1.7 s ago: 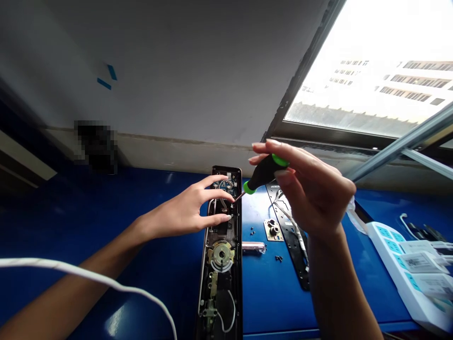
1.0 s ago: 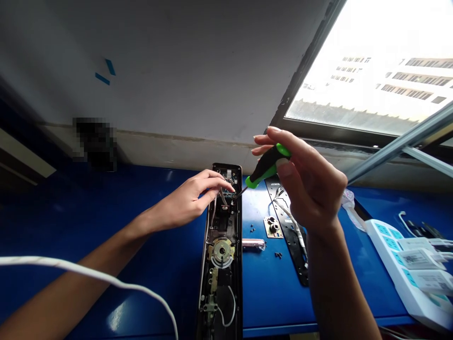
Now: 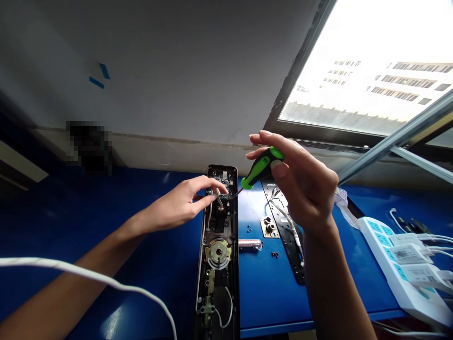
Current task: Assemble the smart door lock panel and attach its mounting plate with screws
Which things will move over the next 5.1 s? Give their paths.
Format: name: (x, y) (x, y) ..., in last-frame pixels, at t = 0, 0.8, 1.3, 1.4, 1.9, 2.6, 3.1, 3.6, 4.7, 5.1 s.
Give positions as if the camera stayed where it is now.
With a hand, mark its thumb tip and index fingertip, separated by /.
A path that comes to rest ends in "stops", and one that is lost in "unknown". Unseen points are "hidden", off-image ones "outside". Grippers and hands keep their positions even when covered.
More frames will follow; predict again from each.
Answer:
green and black screwdriver: (256, 172) (250, 177) (254, 181) (255, 177) (278, 188) (255, 191) (271, 176) (262, 166) (259, 166) (256, 162)
small black screw: hidden hidden hidden hidden hidden (250, 231) (239, 244) (217, 213) (214, 217) (213, 216)
left hand: (221, 197)/(228, 194) (221, 218)/(234, 195) (222, 214)/(232, 196) (222, 214)/(233, 193) (229, 212)/(233, 188) (237, 226)/(243, 222) (219, 235)/(226, 221) (219, 223)/(221, 221) (223, 226)/(214, 224) (223, 225)/(213, 223)
right hand: (271, 169)/(263, 137) (255, 184)/(250, 150) (255, 190)/(251, 165) (253, 186)/(252, 160) (271, 197)/(271, 173) (252, 200)/(245, 183) (262, 183)/(268, 144) (254, 170)/(274, 134) (252, 174)/(268, 133) (249, 170)/(272, 127)

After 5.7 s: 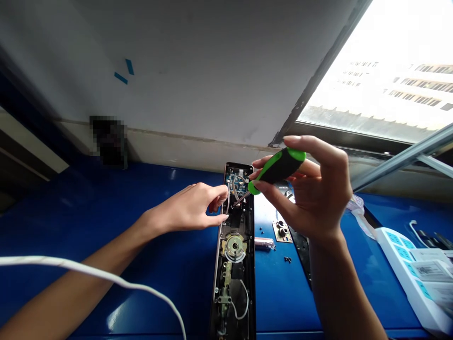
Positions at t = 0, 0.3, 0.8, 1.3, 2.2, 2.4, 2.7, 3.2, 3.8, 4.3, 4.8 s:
green and black screwdriver: (271, 172) (258, 176) (251, 182) (257, 183) (261, 180) (260, 184) (259, 179) (259, 186) (258, 184) (263, 189) (258, 183)
right hand: (258, 191)/(292, 144) (249, 192)/(267, 149) (251, 193)/(256, 151) (270, 183)/(268, 154) (274, 178)/(270, 149) (267, 184)/(271, 155) (274, 177)/(270, 146) (260, 187)/(265, 157) (266, 185)/(268, 154) (264, 192)/(268, 162) (261, 188)/(255, 154)

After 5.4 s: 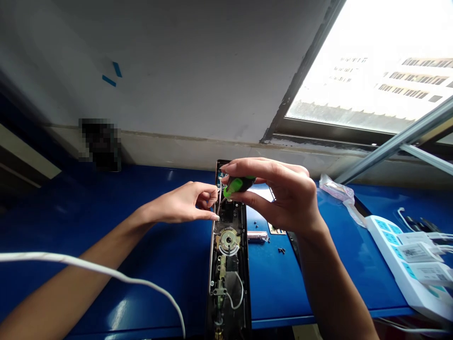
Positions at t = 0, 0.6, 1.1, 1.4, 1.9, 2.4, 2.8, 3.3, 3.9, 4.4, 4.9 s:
green and black screwdriver: (236, 186) (278, 170) (267, 190) (265, 187) (281, 172) (288, 158) (289, 157) (291, 159) (266, 175) (241, 187) (243, 195)
small black screw: hidden hidden hidden (262, 224) (271, 230) (240, 209) (238, 211) (236, 212) (229, 218) (217, 219) (218, 224)
left hand: (221, 219)/(212, 210) (232, 210)/(222, 203) (249, 222)/(258, 220) (250, 224)/(258, 223) (242, 223)/(252, 215) (238, 217)/(239, 215) (237, 218)/(235, 219) (234, 220)/(234, 220) (214, 210)/(216, 212) (214, 217)/(221, 220) (208, 214)/(220, 221)
right hand: (234, 199)/(226, 172) (262, 182)/(278, 140) (260, 197)/(258, 179) (258, 193)/(257, 176) (272, 172)/(273, 149) (283, 153)/(294, 126) (282, 158)/(298, 127) (281, 167)/(310, 127) (253, 192)/(273, 146) (233, 200)/(234, 163) (243, 198)/(239, 171)

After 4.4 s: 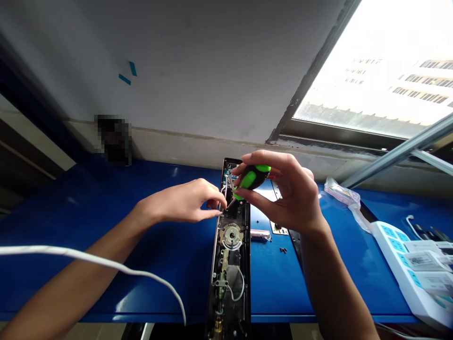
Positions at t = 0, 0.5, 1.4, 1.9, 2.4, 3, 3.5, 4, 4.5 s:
green and black screwdriver: (248, 182) (250, 189) (249, 184) (253, 189) (249, 182) (250, 189) (247, 185) (245, 195) (249, 192)
left hand: (219, 212)/(225, 216) (213, 209)/(225, 217) (209, 207)/(225, 217) (209, 208)/(225, 218) (209, 207)/(225, 217) (209, 207)/(222, 218) (210, 208)/(224, 216) (217, 220)/(221, 216) (218, 221)/(219, 218)
right hand: (239, 195)/(243, 160) (250, 193)/(248, 166) (260, 184)/(250, 154) (250, 194)/(249, 163) (261, 184)/(246, 153) (251, 197)/(244, 168) (261, 186)/(242, 159) (249, 205)/(239, 177) (241, 211)/(239, 179)

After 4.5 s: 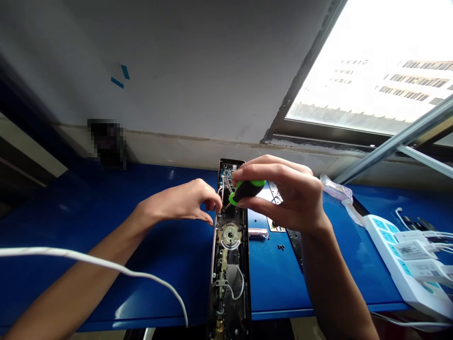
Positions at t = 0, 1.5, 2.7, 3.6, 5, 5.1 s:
green and black screwdriver: (244, 191) (295, 172) (292, 164) (292, 162) (288, 163) (287, 161)
small black screw: hidden (259, 227) (242, 211) (244, 208) (242, 213) (242, 212)
left hand: (216, 221)/(217, 218) (242, 227)/(245, 217) (240, 219)/(243, 218) (240, 218)/(246, 211) (238, 220)/(259, 205) (238, 220)/(259, 203)
right hand: (237, 210)/(234, 178) (286, 171)/(293, 146) (283, 163)/(302, 140) (281, 160)/(298, 139) (283, 164)/(294, 131) (280, 167)/(292, 126)

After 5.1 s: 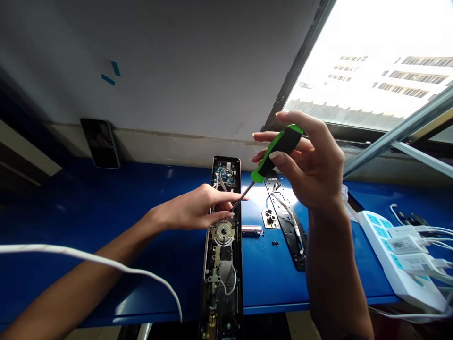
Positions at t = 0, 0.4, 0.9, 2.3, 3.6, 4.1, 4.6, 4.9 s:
green and black screwdriver: (273, 157) (269, 164) (259, 172) (250, 181) (249, 178) (254, 182) (249, 177) (250, 180)
left hand: (230, 216)/(251, 200) (228, 209)/(242, 194) (221, 208)/(229, 207) (217, 209)/(217, 212) (217, 208)/(216, 213) (217, 209)/(216, 214) (215, 210)/(215, 214) (214, 210)/(215, 214)
right hand: (267, 162)/(277, 120) (254, 182)/(269, 139) (247, 187)/(255, 158) (253, 186)/(250, 158) (261, 173)/(245, 151) (253, 188)/(252, 157) (257, 179)/(247, 151) (254, 184)/(245, 155)

